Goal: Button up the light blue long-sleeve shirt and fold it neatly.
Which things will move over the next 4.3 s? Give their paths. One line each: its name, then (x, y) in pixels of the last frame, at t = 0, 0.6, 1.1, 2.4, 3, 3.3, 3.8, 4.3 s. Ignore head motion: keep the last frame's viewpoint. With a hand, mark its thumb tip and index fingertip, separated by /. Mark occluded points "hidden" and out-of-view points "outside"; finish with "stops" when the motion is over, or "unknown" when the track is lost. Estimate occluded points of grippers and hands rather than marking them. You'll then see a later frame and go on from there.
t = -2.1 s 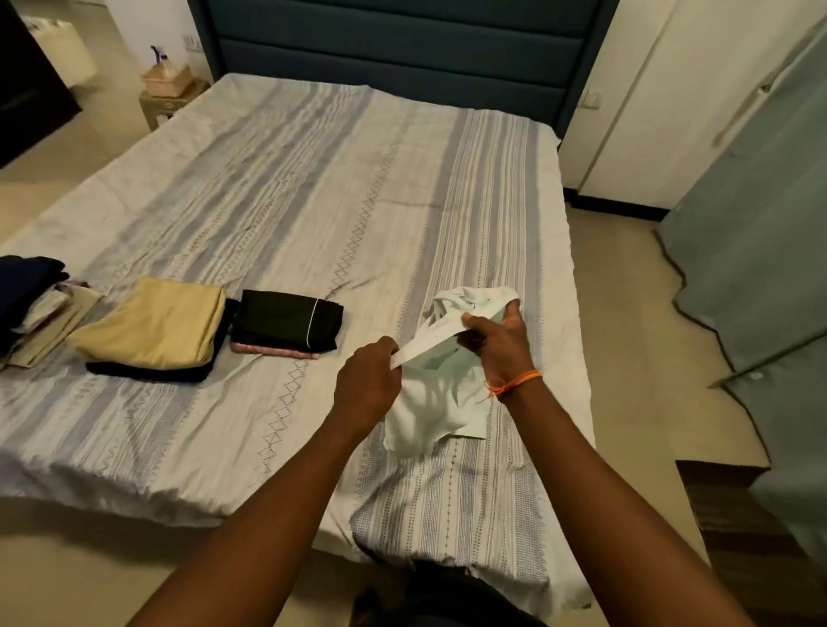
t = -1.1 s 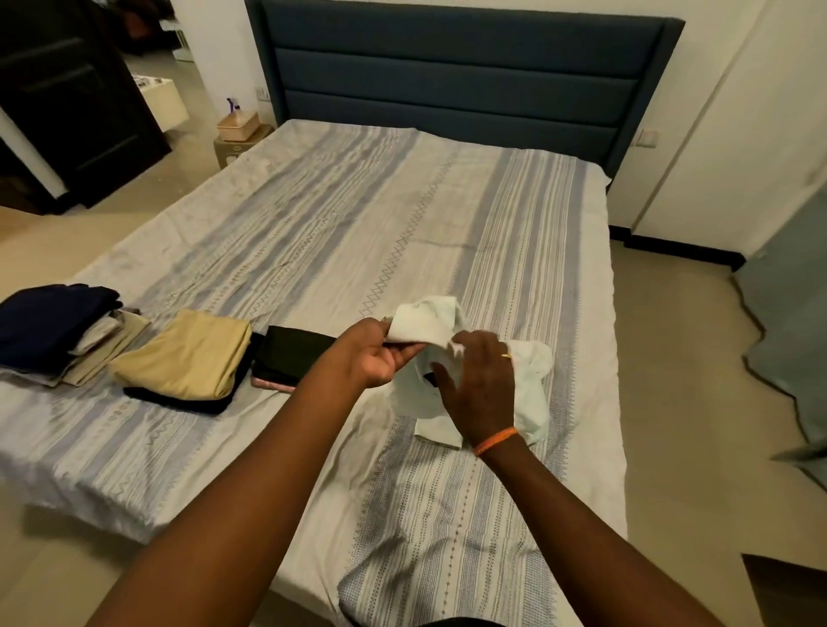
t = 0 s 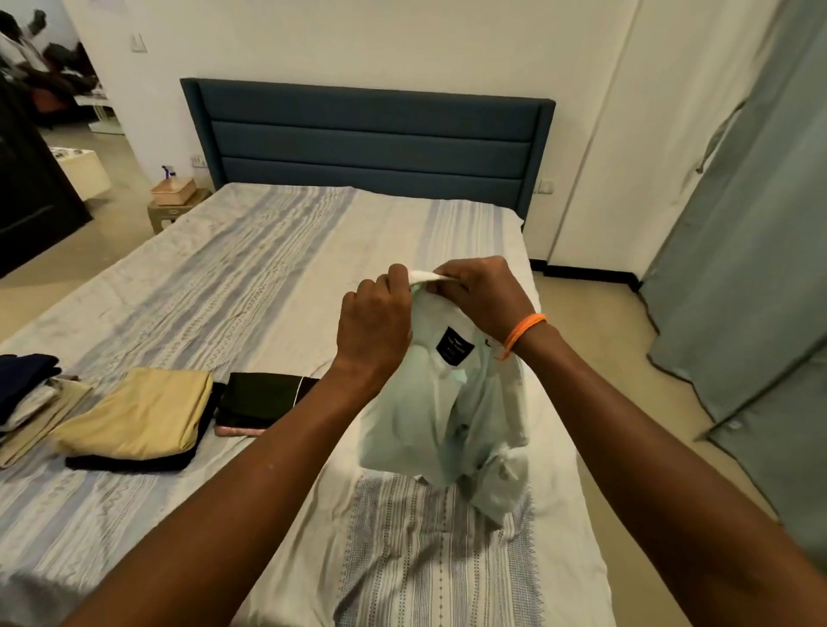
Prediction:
light blue long-sleeve shirt: (446, 394) (460, 393) (482, 362) (447, 327) (452, 333) (454, 334) (461, 322) (452, 328)
left hand: (400, 291)/(396, 286) (415, 258)/(400, 253) (408, 244)/(383, 233) (420, 317)/(406, 313) (426, 331)/(423, 331) (408, 315)/(426, 325) (439, 323)/(443, 336) (423, 324)/(424, 326)
right hand: (435, 282)/(437, 286) (556, 346)/(553, 349) (596, 213)/(602, 217) (468, 320)/(489, 319) (481, 362)/(488, 367) (485, 361)/(484, 372) (442, 332)/(446, 336) (467, 360)/(464, 359)

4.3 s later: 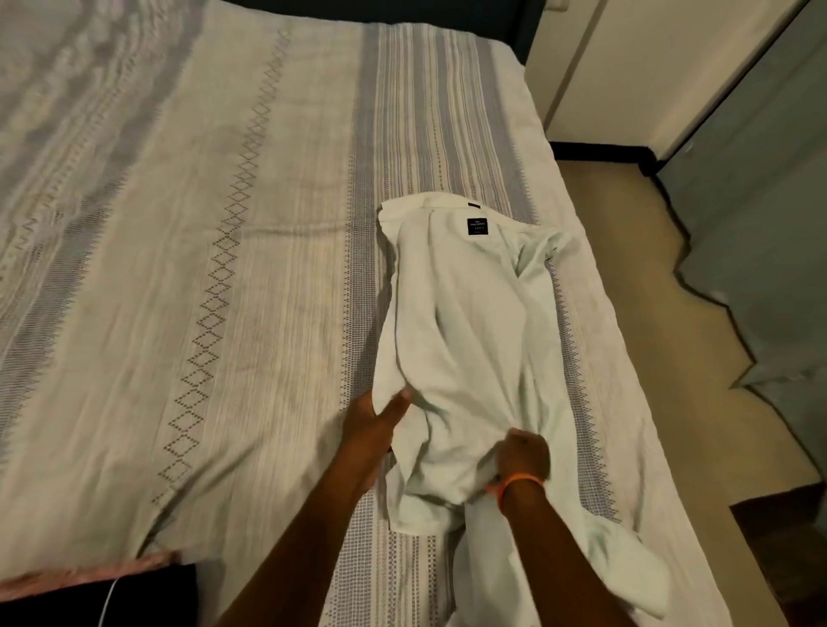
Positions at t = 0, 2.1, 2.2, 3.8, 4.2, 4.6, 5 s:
light blue long-sleeve shirt: (472, 375) (479, 388) (477, 387) (487, 386) (487, 396) (478, 419) (481, 435)
left hand: (408, 391)/(408, 386) (400, 511)/(381, 485) (396, 511)/(377, 482) (416, 521)/(388, 481) (406, 506)/(402, 501) (380, 565)/(376, 536) (385, 561)/(382, 539)
right hand: (506, 435)/(499, 433) (449, 572)/(444, 559) (478, 548)/(474, 548) (470, 518)/(487, 491) (468, 500)/(488, 495) (468, 497)/(478, 487) (466, 500)/(478, 489)

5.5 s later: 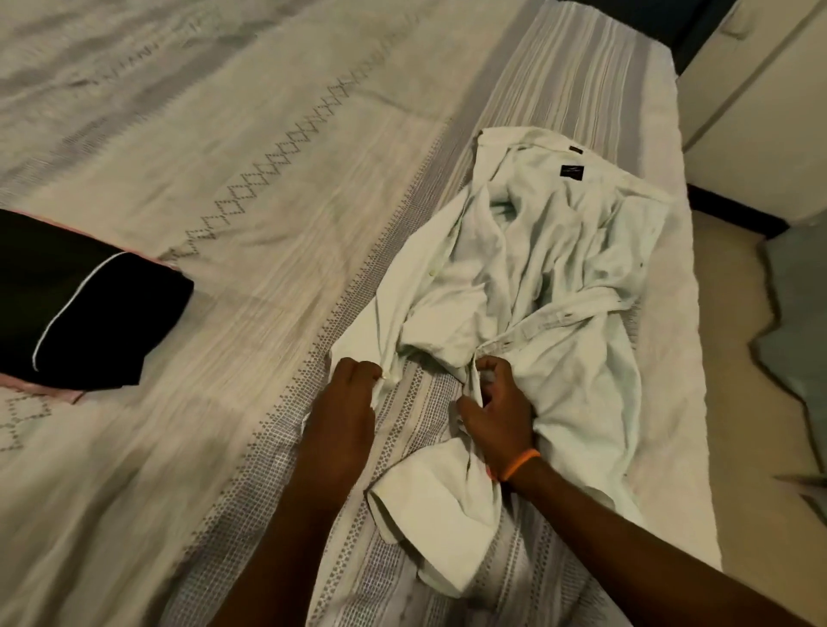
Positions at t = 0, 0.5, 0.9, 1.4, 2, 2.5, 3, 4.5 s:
light blue long-sleeve shirt: (517, 317) (526, 332) (526, 331) (520, 333) (526, 328) (530, 338) (532, 339) (540, 351)
left hand: (374, 409)/(385, 377) (413, 433)/(402, 431) (423, 416)/(411, 421) (426, 420)/(411, 430) (428, 404)/(413, 406) (429, 428)/(429, 432) (423, 422)/(423, 427) (463, 430)/(459, 439)
right hand: (459, 401)/(474, 368) (466, 403)/(466, 423) (443, 381)/(469, 420) (476, 411)/(489, 435) (521, 373)/(514, 357) (507, 398)/(490, 406) (503, 412)/(504, 422) (471, 432)/(475, 448)

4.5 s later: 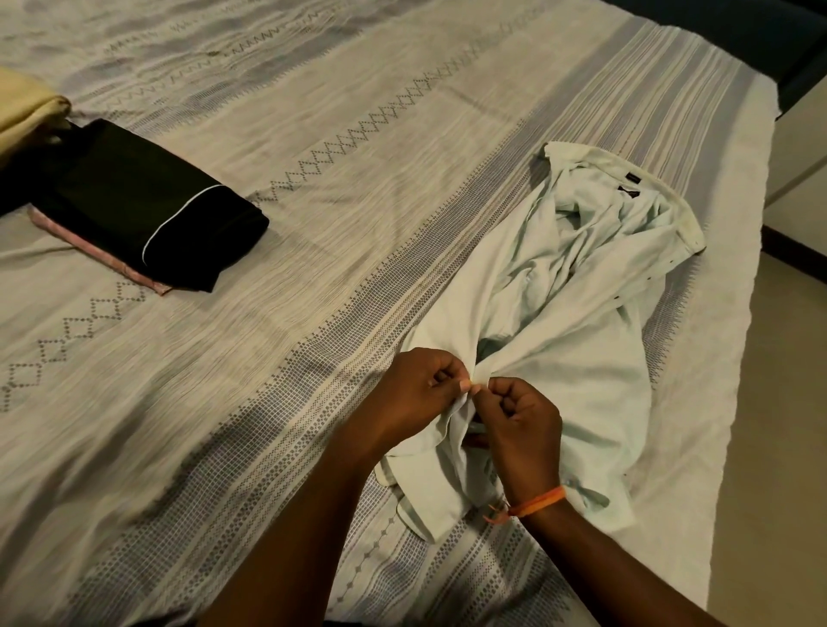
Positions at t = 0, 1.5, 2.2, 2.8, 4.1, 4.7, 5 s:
left hand: (470, 380)/(465, 388) (467, 377)/(472, 383) (461, 373)/(465, 391) (465, 378)/(466, 398) (455, 381)/(468, 388) (446, 390)/(466, 390) (462, 392)/(467, 395)
right hand: (478, 387)/(478, 401) (471, 387)/(473, 385) (473, 388)/(473, 390) (473, 393)/(476, 382) (465, 388)/(464, 385) stops

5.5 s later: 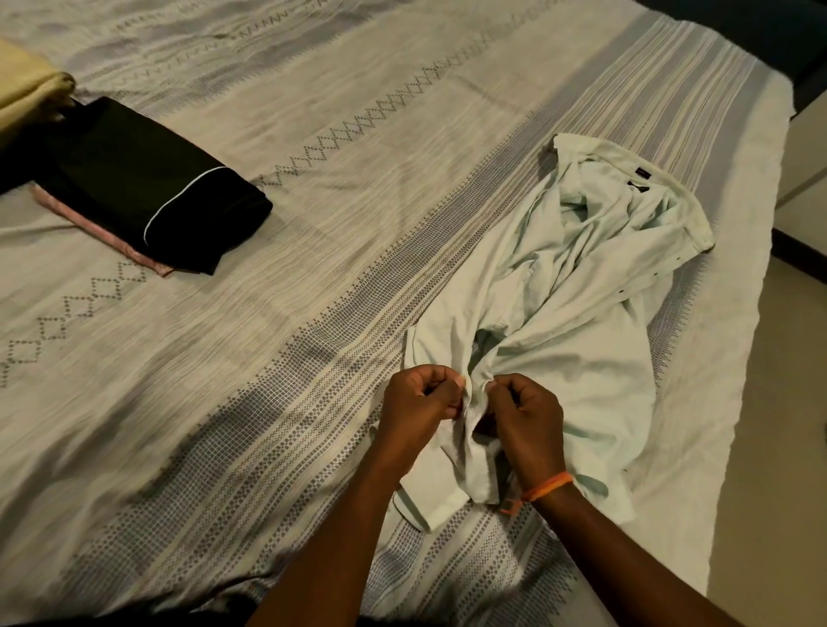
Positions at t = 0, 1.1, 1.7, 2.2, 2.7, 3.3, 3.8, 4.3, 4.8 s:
left hand: (461, 379)/(466, 389) (461, 386)/(466, 391) (459, 385)/(464, 391) (466, 385)/(470, 394) (479, 378)/(469, 402) (459, 383)/(463, 399) (467, 378)/(468, 396) (473, 381)/(472, 397) (455, 385)/(461, 400)
right hand: (481, 378)/(481, 403) (466, 406)/(467, 399) (484, 397)/(481, 401) (500, 376)/(501, 385) (480, 381)/(483, 396) (479, 389)/(473, 388) (499, 382)/(504, 410) (481, 383)/(480, 387) (477, 400)/(466, 396)

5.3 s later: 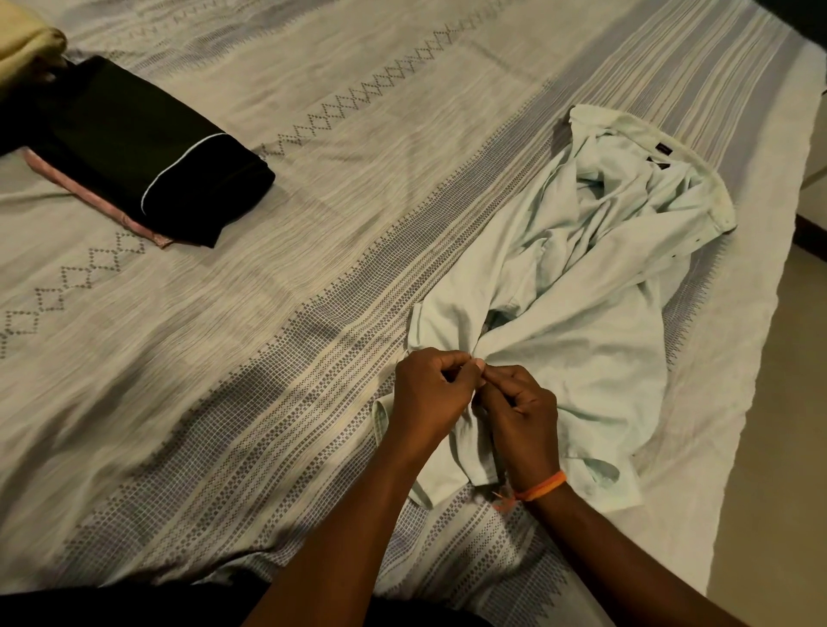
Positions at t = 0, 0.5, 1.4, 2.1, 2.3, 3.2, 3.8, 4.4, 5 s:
left hand: (477, 359)/(482, 374) (474, 359)/(472, 373) (463, 355)/(471, 359) (469, 359)/(480, 364) (472, 360)/(477, 368) (468, 361)/(476, 361) (469, 361)/(468, 359) (441, 299)/(432, 295) (462, 349)/(458, 346)
right hand: (483, 379)/(472, 361) (476, 395)/(466, 376) (475, 364)/(474, 362) (480, 370)/(480, 361) (476, 369)/(477, 365) (475, 368)/(483, 363) (478, 362)/(474, 369) (516, 314)/(514, 318) (476, 352)/(482, 370)

